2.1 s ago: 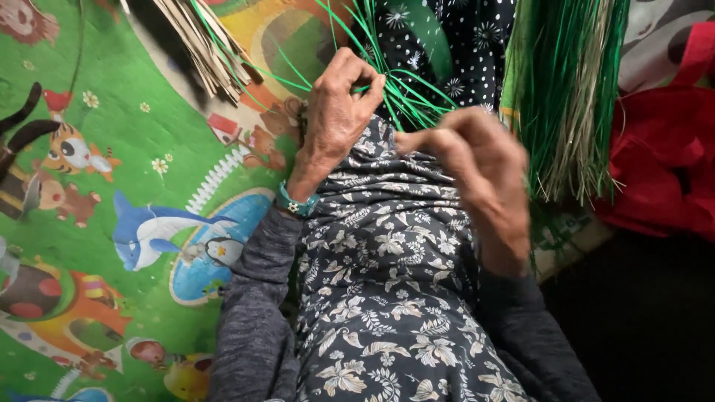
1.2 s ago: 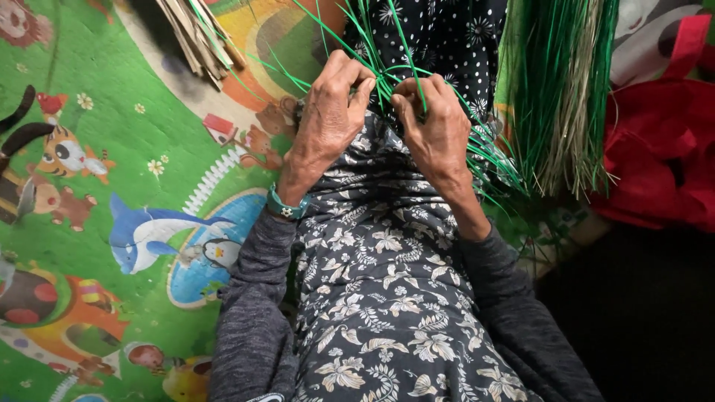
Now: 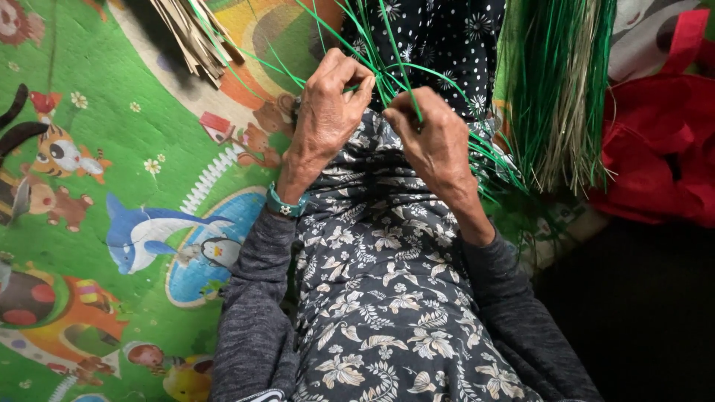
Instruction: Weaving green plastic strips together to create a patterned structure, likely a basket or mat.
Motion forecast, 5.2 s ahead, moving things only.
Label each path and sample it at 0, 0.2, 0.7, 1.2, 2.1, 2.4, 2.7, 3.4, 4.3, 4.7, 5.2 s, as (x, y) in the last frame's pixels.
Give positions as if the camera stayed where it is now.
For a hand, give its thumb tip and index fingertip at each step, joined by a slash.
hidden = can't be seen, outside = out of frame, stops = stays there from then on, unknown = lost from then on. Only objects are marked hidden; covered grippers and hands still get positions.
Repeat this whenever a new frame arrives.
woven bunch of green plastic strips: (381, 76) (377, 74) (369, 70) (365, 57) (368, 61) (369, 63) (370, 59) (388, 80) (384, 74) stops
left hand: (371, 81)/(366, 82) (371, 82)/(370, 78) (375, 80)/(367, 75) (371, 88)/(371, 72) (366, 79)/(367, 68) (366, 82)/(368, 71) (367, 89)/(371, 73) (378, 77)/(371, 81) (371, 78)/(370, 68) (373, 79)/(363, 80) (373, 74)/(364, 77)
right hand: (390, 110)/(399, 112) (377, 105)/(380, 108) (373, 57)/(364, 69) (366, 51)/(366, 48) (375, 71)/(380, 70) (372, 75)/(383, 70) (364, 69)/(384, 70) (404, 108)/(399, 122) (383, 93)/(396, 94) (386, 97)/(395, 95) (383, 87)/(390, 90)

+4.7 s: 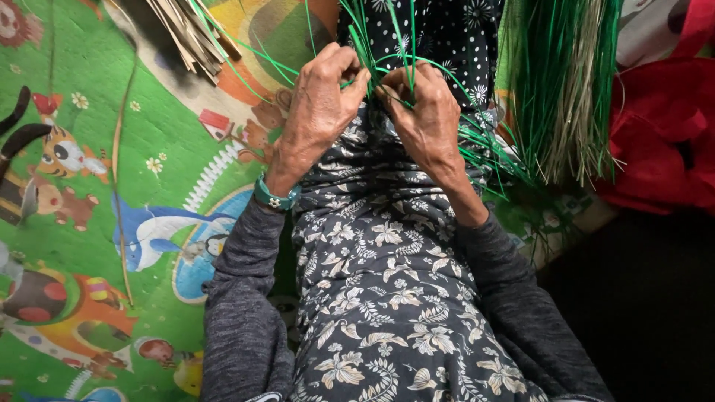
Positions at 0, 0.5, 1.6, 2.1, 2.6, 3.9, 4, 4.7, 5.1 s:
woven bunch of green plastic strips: (374, 71) (372, 68) (371, 73) (373, 82) (373, 86) (353, 72) (354, 73) (351, 64) (360, 60)
left hand: (365, 75)/(355, 76) (365, 69)/(356, 74) (363, 74)/(358, 69) (367, 70)/(358, 68) (372, 71)/(358, 75) (363, 74)/(351, 65) (363, 75)/(351, 64) (369, 74)/(346, 70) (380, 87)/(341, 101)
right hand: (380, 93)/(389, 91) (376, 83)/(383, 86) (388, 61)/(380, 52) (391, 107)/(377, 96) (387, 120)/(373, 99) (385, 75)/(389, 88) (382, 77)/(377, 83) (379, 73)/(374, 90) (380, 63)/(375, 81)

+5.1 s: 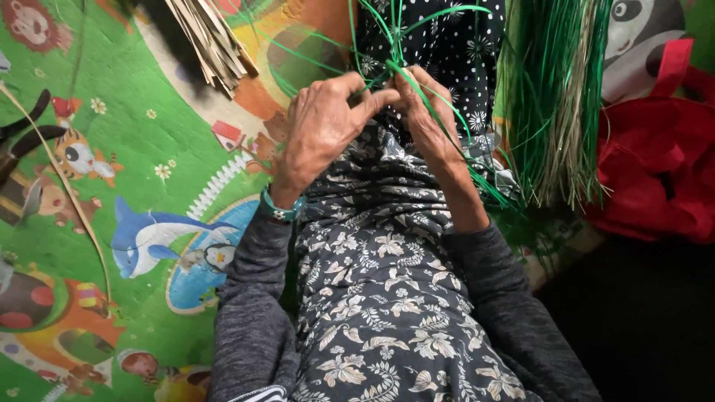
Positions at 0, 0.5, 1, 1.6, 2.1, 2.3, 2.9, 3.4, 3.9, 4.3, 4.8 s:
woven bunch of green plastic strips: (393, 67) (389, 62) (386, 77) (389, 74) (390, 88) (387, 85) (382, 77) stops
single green plastic strip: hidden hidden outside outside outside outside outside outside outside outside (605, 12)
left hand: (399, 98)/(360, 110) (396, 75)/(391, 21) outside (395, 76)/(381, 75) (396, 70)/(383, 82) (397, 67)/(384, 80) (369, 54)/(347, 37) (464, 92)/(466, 86) (432, 83)/(431, 79) (428, 75)/(428, 74) (429, 59)/(440, 55)
right hand: (399, 78)/(392, 94) (397, 87)/(378, 73) (396, 77)/(383, 102) (395, 79)/(385, 105) (502, 178)/(491, 204) (484, 216)/(495, 233) outside/(492, 4) outside outside outside (494, 16)/(486, 23)

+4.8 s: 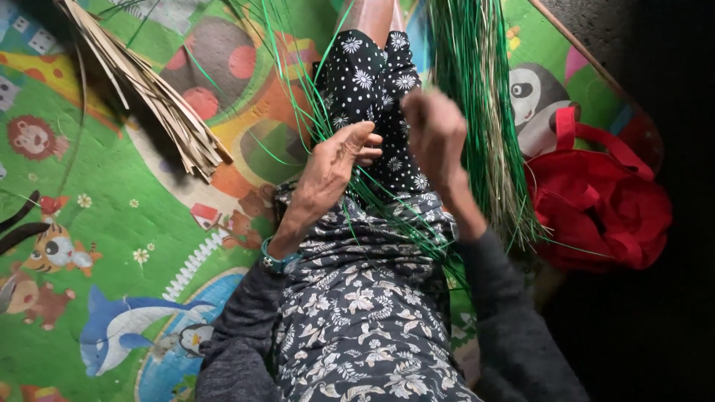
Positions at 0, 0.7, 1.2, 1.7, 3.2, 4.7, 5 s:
woven bunch of green plastic strips: (335, 151) (335, 151) (335, 151) (335, 151) (335, 151) (318, 162) (320, 165)
single green plastic strip: (399, 100) (182, 226) (165, 216) (94, 299) (212, 196) (317, 129) hidden
left hand: (362, 132)/(374, 128) (212, 68)/(230, 54) (133, 75)/(164, 79) (160, 97)/(182, 89) (304, 151)/(290, 125) (307, 165)/(302, 167) (306, 169)/(303, 166)
right hand: (410, 99)/(405, 104) (326, 243)/(323, 247) (389, 261)/(391, 249) (446, 305)/(442, 300) (333, 155)/(329, 153) (383, 80)/(376, 65) (323, 149)/(318, 144)

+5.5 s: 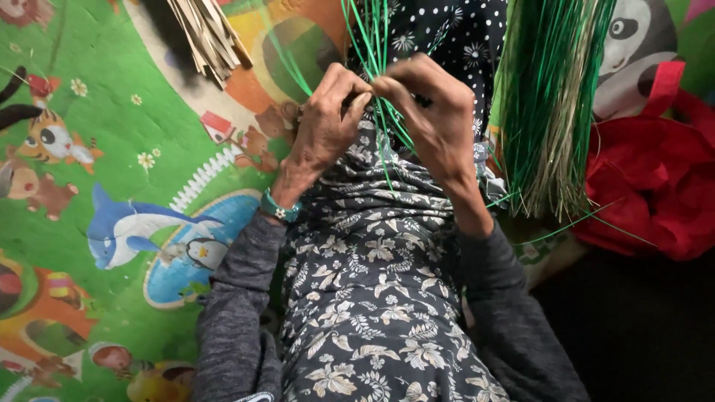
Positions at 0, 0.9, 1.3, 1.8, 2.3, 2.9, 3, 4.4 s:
left hand: (366, 93)/(366, 96) (374, 99)/(369, 102) (376, 101)/(376, 98) (365, 97)/(367, 90) (369, 87)/(368, 94) (371, 85)/(363, 88) (370, 85)/(362, 88) (366, 73)/(357, 81)
right hand: (375, 89)/(377, 85) (389, 111)/(396, 127) (378, 100)/(383, 107) (370, 84)/(373, 74) (384, 122)/(388, 126) (380, 102)/(395, 104) (379, 105)/(395, 103) (391, 71)/(391, 63)

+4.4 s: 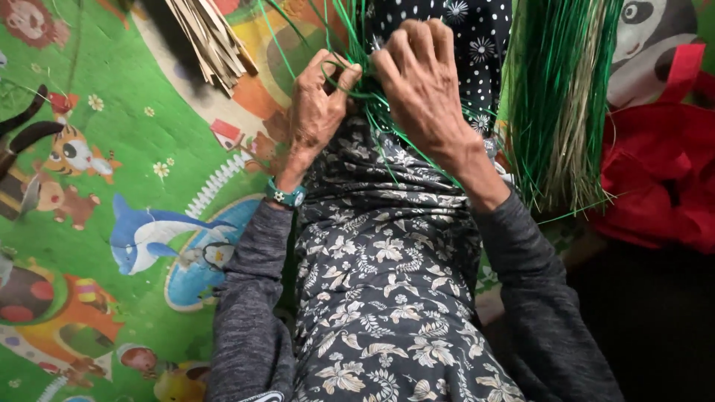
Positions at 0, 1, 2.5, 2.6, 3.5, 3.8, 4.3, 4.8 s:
woven bunch of green plastic strips: (366, 80) (373, 84) (393, 89) (394, 84) (390, 81) (387, 72) (383, 74) (388, 96)
left hand: (359, 70)/(351, 78) (371, 88)/(364, 91) unknown
right hand: (384, 66)/(383, 58) (388, 117)/(383, 79) (393, 107)/(394, 122) (395, 101)/(390, 118) (391, 95)/(394, 109) (389, 100)/(398, 106) (381, 105)/(395, 107) (490, 213)/(498, 228)

